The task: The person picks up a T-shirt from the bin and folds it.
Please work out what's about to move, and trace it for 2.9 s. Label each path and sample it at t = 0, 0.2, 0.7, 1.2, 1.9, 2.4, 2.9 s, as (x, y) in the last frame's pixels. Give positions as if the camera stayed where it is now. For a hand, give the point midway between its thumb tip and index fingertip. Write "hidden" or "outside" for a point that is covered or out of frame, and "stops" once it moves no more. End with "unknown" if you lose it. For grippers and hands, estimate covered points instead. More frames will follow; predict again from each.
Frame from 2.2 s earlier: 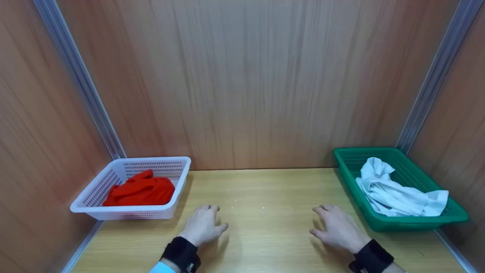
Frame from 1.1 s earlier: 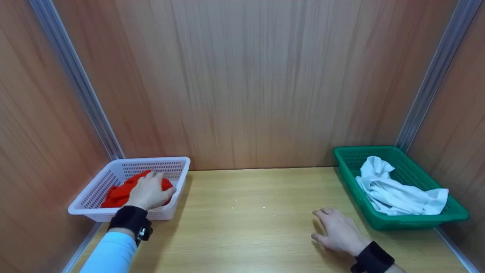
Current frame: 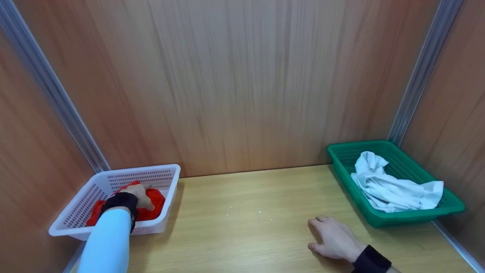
red T-shirt: (149, 206) (149, 209) (148, 211) (139, 204) (137, 192) (137, 183) (146, 166)
left hand: (148, 198) (148, 200) (143, 209) (131, 198) (125, 176) (120, 158) (131, 136)
right hand: (305, 235) (306, 236) (306, 236) (303, 235) (300, 230) stops

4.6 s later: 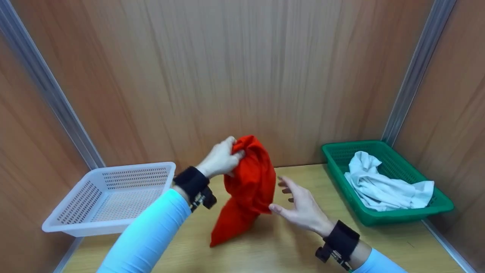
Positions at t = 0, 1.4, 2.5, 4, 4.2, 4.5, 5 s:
red T-shirt: (247, 190) (262, 219) (255, 217) (268, 215) (267, 214) (267, 213) (273, 216)
left hand: (238, 153) (231, 217) (242, 186) (227, 219) unknown
right hand: (269, 192) (286, 194) (272, 222) (301, 221) unknown

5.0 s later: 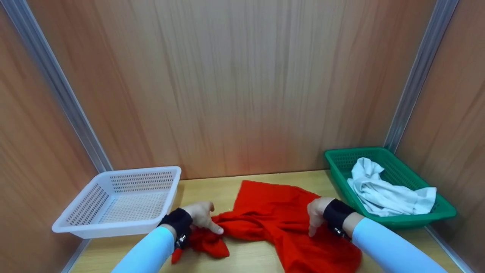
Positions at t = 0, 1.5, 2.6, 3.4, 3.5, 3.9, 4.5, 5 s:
red T-shirt: (277, 221) (270, 220) (261, 217) (260, 215) stops
left hand: (214, 224) (214, 214) (211, 218) (209, 214) (209, 214) (210, 213) (209, 226) (204, 241)
right hand: (310, 229) (297, 223) (282, 193) (283, 219) (283, 215) (284, 201) (291, 223) (295, 214)

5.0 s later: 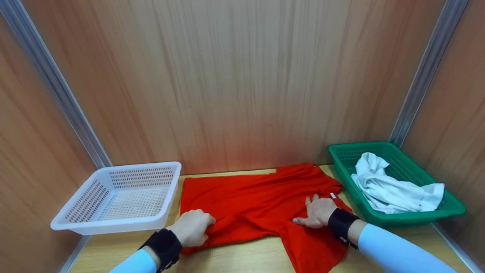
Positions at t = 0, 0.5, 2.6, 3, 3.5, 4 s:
red T-shirt: (264, 209) (260, 211) (266, 222) stops
left hand: (205, 238) (212, 251) (218, 223) (223, 234) (220, 206) (220, 205)
right hand: (298, 210) (301, 220) unknown

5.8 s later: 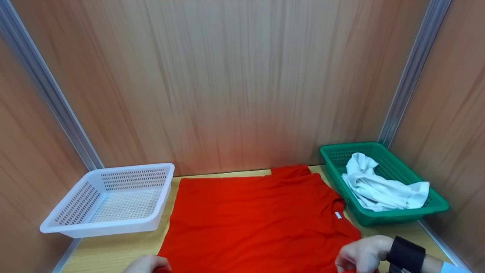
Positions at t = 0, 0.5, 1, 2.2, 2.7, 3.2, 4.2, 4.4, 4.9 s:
right hand: outside (326, 259) (341, 270) unknown

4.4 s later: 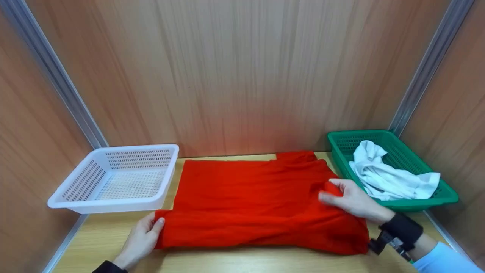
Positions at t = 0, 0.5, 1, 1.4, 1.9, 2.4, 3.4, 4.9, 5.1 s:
left hand: (164, 218) (167, 202) (168, 196) (173, 208) (167, 219) (157, 231) (187, 220) (201, 175) (195, 178)
right hand: (321, 197) (321, 177) (313, 168) (317, 177) (346, 232) unknown

